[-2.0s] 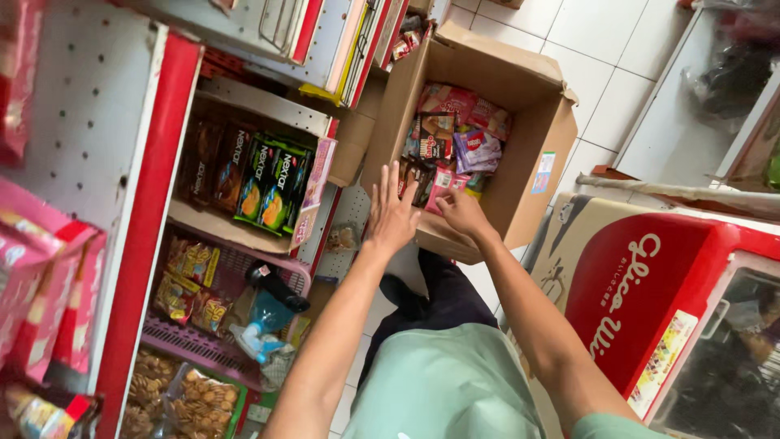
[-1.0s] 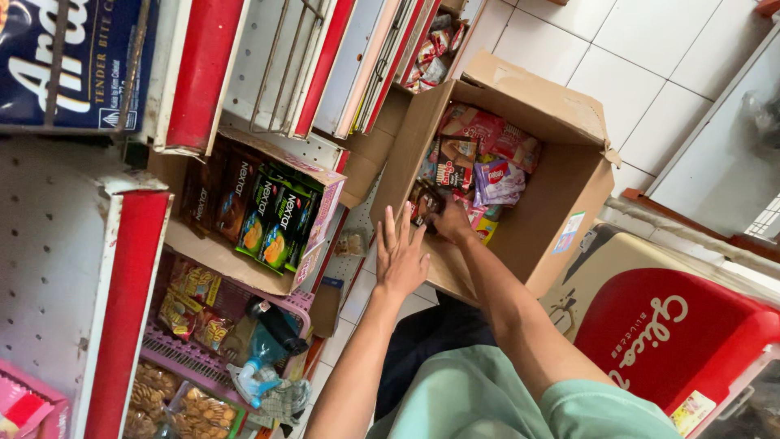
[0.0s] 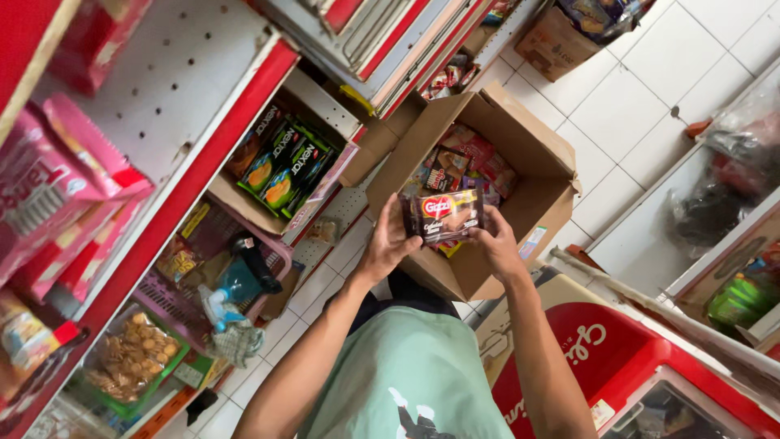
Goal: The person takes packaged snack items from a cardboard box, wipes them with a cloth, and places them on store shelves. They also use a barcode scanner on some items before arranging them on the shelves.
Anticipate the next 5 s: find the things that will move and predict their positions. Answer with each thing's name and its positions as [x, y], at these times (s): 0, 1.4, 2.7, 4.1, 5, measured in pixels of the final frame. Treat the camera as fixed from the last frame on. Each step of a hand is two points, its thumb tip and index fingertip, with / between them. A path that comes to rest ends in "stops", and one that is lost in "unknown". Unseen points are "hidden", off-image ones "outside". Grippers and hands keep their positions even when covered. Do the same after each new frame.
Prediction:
brown Gizzi wafer packs: [444, 216] [191, 383] [208, 388] [240, 372] [212, 368]
green checked cloth: [236, 343] [236, 343] [258, 390] [259, 388] [234, 258]
left hand: [419, 242]/[398, 198] [204, 382]/[190, 360] [231, 395]/[208, 366] [217, 358]/[242, 331] [191, 363]/[213, 340]
right hand: [471, 230]/[470, 209] [235, 327]/[239, 310] [251, 379]/[257, 354] [274, 397]/[265, 376] [246, 302]/[242, 282]

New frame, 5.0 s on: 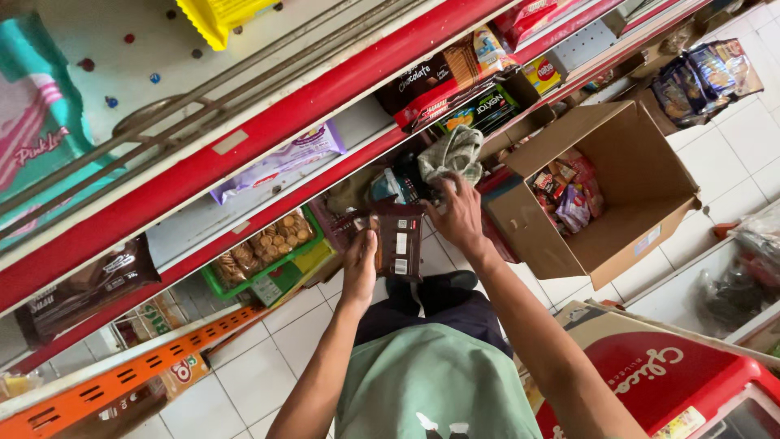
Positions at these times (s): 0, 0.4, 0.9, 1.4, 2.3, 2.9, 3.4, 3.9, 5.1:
brown Gizzi wafer packs: [397, 241] [400, 237] [429, 248] [461, 226] [481, 230] [458, 216] [475, 247] [497, 231] [444, 219]
black barcode scanner: [412, 178] [419, 175] [514, 184] [559, 290] [574, 247] [522, 272] [561, 253] [626, 256] [509, 272]
left hand: [371, 233]/[384, 226] [375, 229]/[387, 224] [404, 234]/[419, 224] [451, 223]/[454, 211] [471, 242]/[471, 241] [459, 239]/[458, 239] [459, 261]/[467, 240] [450, 240]/[448, 233] [440, 237]/[431, 218]
right hand: [429, 203]/[438, 181] [422, 195]/[435, 192] [482, 234]/[487, 224] [510, 272]/[527, 242] [527, 265]/[530, 247] [485, 284]/[488, 278] [512, 256]/[523, 246] [561, 242]/[581, 237] [477, 277]/[478, 274]

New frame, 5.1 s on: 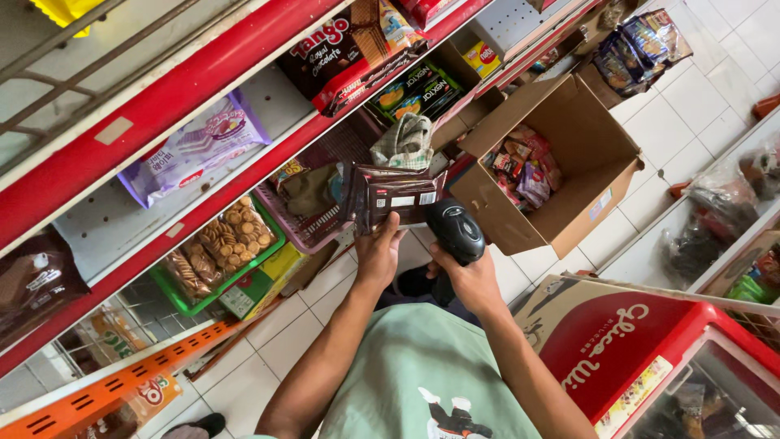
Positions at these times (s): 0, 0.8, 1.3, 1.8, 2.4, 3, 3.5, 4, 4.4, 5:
brown Gizzi wafer packs: [397, 198] [289, 251] [296, 239] [398, 212] [372, 196] [357, 193] [233, 260] [72, 296] outside outside
black barcode scanner: [453, 237] [352, 218] [320, 216] [289, 214] stops
left hand: [395, 216]/[386, 199] [290, 255]/[279, 248] [309, 245]/[301, 236] [397, 254]/[374, 213] [343, 207]/[307, 172] [324, 236]/[295, 208] [218, 301]/[189, 275] [118, 334]/[82, 319] [53, 359]/[3, 356] [59, 348]/outside
right hand: [433, 250]/[436, 247] [342, 234]/[344, 219] [342, 218]/[345, 208] [418, 208]/[407, 181] [460, 185]/[395, 150] [407, 189]/[407, 156] [311, 244]/[311, 227] [179, 286]/[181, 261] [132, 277]/[130, 257] [109, 286]/[94, 265]

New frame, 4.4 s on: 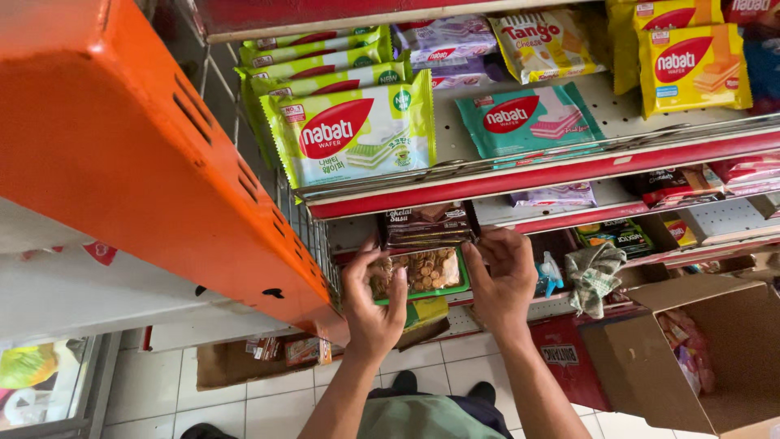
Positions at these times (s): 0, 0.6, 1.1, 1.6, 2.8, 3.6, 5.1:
brown Gizzi wafer packs: [428, 223] [426, 222] [425, 253] stops
dark Tango chocolate wafer pack: [639, 327] [639, 327] [639, 327] [639, 327] [639, 327] [646, 337] [590, 329]
left hand: [401, 270]/[378, 250] [408, 265]/[391, 240] [416, 275]/[405, 256] [552, 325]/[548, 343] [630, 372]/[635, 350] [629, 369]/[630, 347] [531, 330]/[531, 327]
right hand: [467, 245]/[486, 231] [463, 243]/[474, 224] [463, 253]/[468, 237] [591, 318]/[578, 328] [587, 360]/[587, 359] [600, 354]/[596, 352] [581, 301]/[579, 298]

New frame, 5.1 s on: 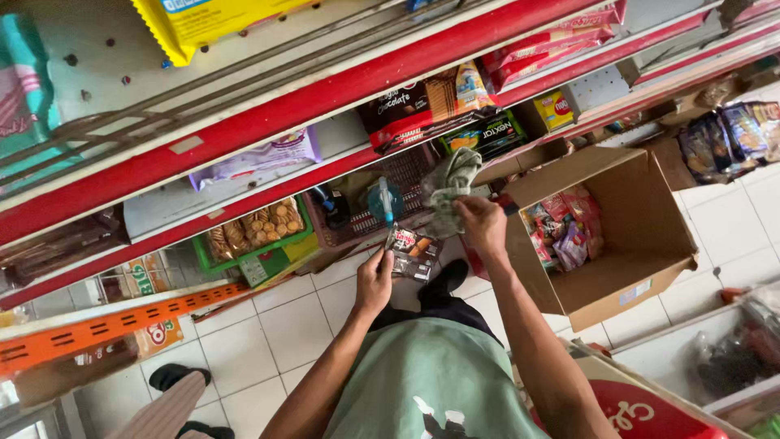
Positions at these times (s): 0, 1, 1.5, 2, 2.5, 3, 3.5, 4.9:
green checked cloth: [450, 190] [476, 278] [442, 293] [499, 310] [485, 287] [486, 257] [472, 195] [509, 264]
dark Tango chocolate wafer pack: [412, 254] [408, 273] [422, 248] [453, 238] [442, 249] [431, 190] [412, 118] [394, 139]
left hand: [391, 252]/[399, 246] [371, 254]/[384, 245] [421, 224]/[444, 220] [408, 235]/[415, 230] [405, 282]/[394, 251] [373, 224]/[335, 187] [364, 188]/[353, 173] [495, 285]/[498, 249]
right hand: [458, 205]/[460, 200] [494, 292]/[498, 268] [459, 316]/[446, 283] [506, 264]/[498, 250] [482, 246]/[470, 233] [495, 215]/[495, 215] [484, 160]/[492, 144] [533, 244]/[535, 231]

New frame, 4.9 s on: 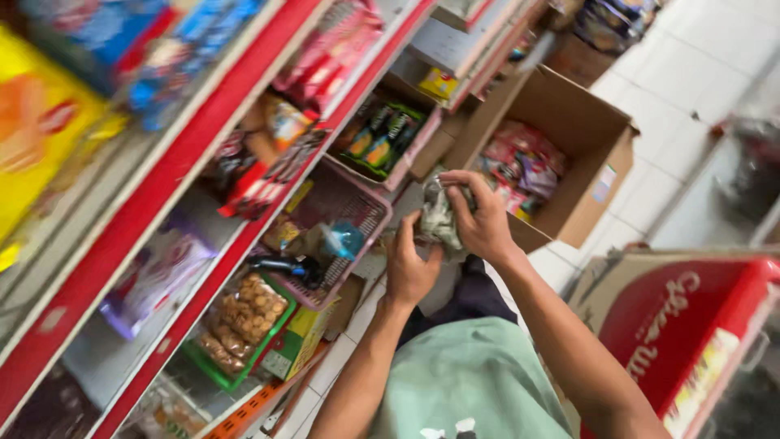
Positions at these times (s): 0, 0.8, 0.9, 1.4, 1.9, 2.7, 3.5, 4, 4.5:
green checked cloth: [441, 216] [546, 194] [531, 205] [504, 218] [497, 213] [504, 167] [522, 179] [555, 155] [503, 173]
pink wafer packs: hidden [520, 193] [520, 193] [505, 187] [503, 170] [507, 141] [546, 124] [549, 118] [500, 130]
left hand: [441, 240]/[425, 209] [507, 217]/[506, 190] [508, 220]/[504, 194] [513, 217]/[503, 195] [514, 211]/[501, 193] [517, 182]/[506, 144] [514, 177]/[502, 143] [516, 157]/[504, 145] [472, 160]/[468, 151]
right hand: [451, 188]/[446, 176] [540, 195]/[551, 180] [520, 207]/[528, 194] [497, 207]/[501, 202] [493, 199]/[496, 191] [505, 157]/[524, 158] [530, 162]/[535, 156] [561, 143]/[559, 139] [511, 215]/[500, 183]

